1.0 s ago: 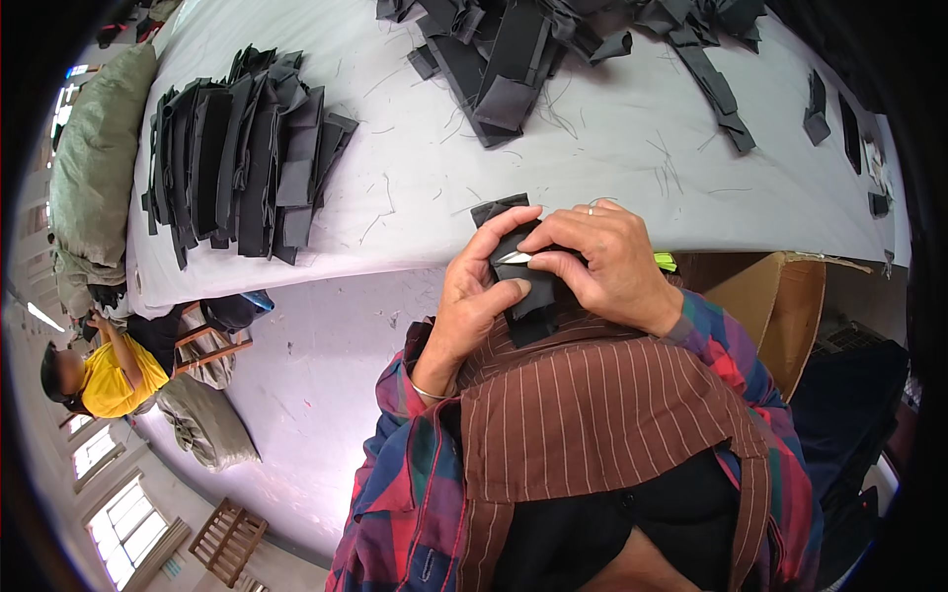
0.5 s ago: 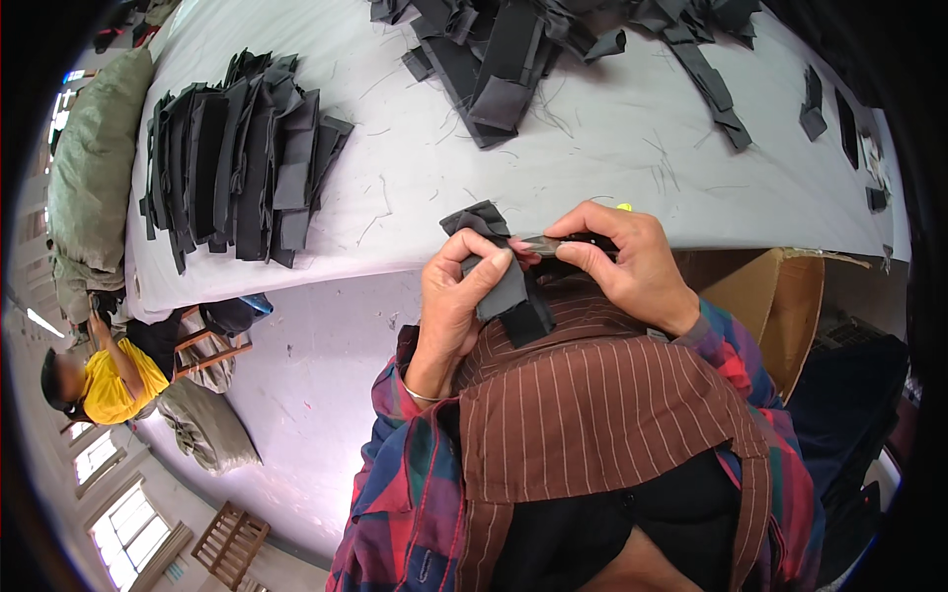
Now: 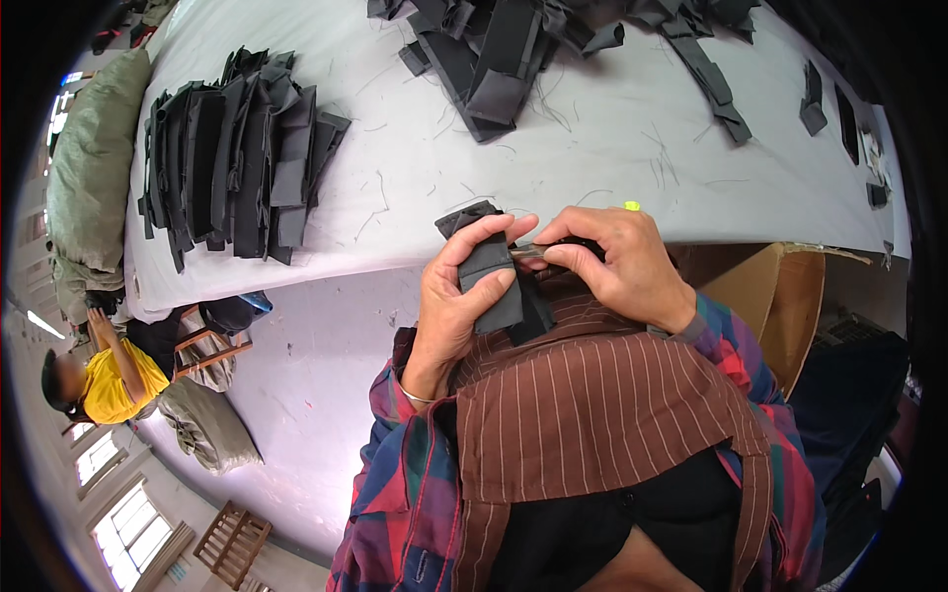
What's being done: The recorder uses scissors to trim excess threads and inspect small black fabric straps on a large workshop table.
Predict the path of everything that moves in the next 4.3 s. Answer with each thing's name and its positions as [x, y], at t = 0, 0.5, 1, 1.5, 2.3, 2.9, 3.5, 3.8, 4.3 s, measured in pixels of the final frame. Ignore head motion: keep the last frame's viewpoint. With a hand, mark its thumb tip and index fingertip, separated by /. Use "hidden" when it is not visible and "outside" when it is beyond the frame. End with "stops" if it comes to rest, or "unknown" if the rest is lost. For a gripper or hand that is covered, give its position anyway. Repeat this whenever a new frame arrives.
black fabric straps: [498, 278] [474, 274] [496, 258] [490, 216] [497, 189] [503, 190] [505, 198] stops
small black thread scissors: [551, 250] [556, 240] [536, 231] [579, 202] [612, 214] [596, 217] hidden hidden hidden
left hand: [513, 274]/[506, 218] [381, 240]/[441, 208] [378, 217]/[446, 190] [498, 236]/[458, 170] [497, 214]/[429, 167] [512, 219]/[452, 174] [515, 231]/[454, 185] [526, 237]/[463, 190] [525, 234]/[465, 197]
right hand: [558, 252]/[554, 241] [553, 250]/[543, 234] [527, 247]/[510, 200] [564, 205]/[553, 168] [608, 221]/[603, 199] [596, 219]/[594, 209] [568, 220]/[559, 204] [576, 228]/[562, 207] [571, 218]/[564, 206]

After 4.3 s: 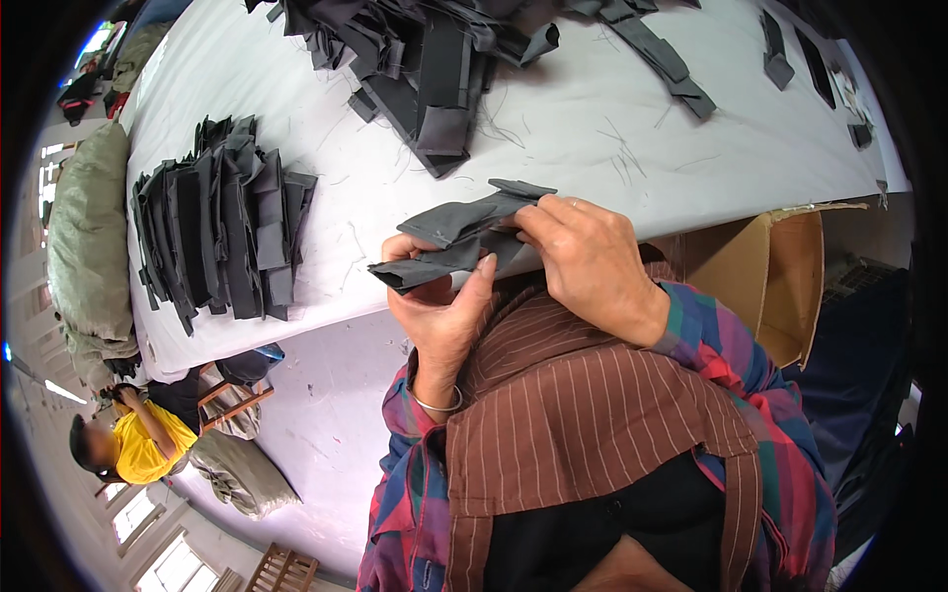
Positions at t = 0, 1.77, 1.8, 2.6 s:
small black thread scissors: hidden [540, 226] [540, 226] [544, 206]
left hand: [491, 262]/[428, 238] [491, 276]/[480, 284] stops
right hand: [538, 236]/[528, 226] [537, 234]/[527, 216] [537, 233]/[527, 216] [530, 222]/[522, 191]

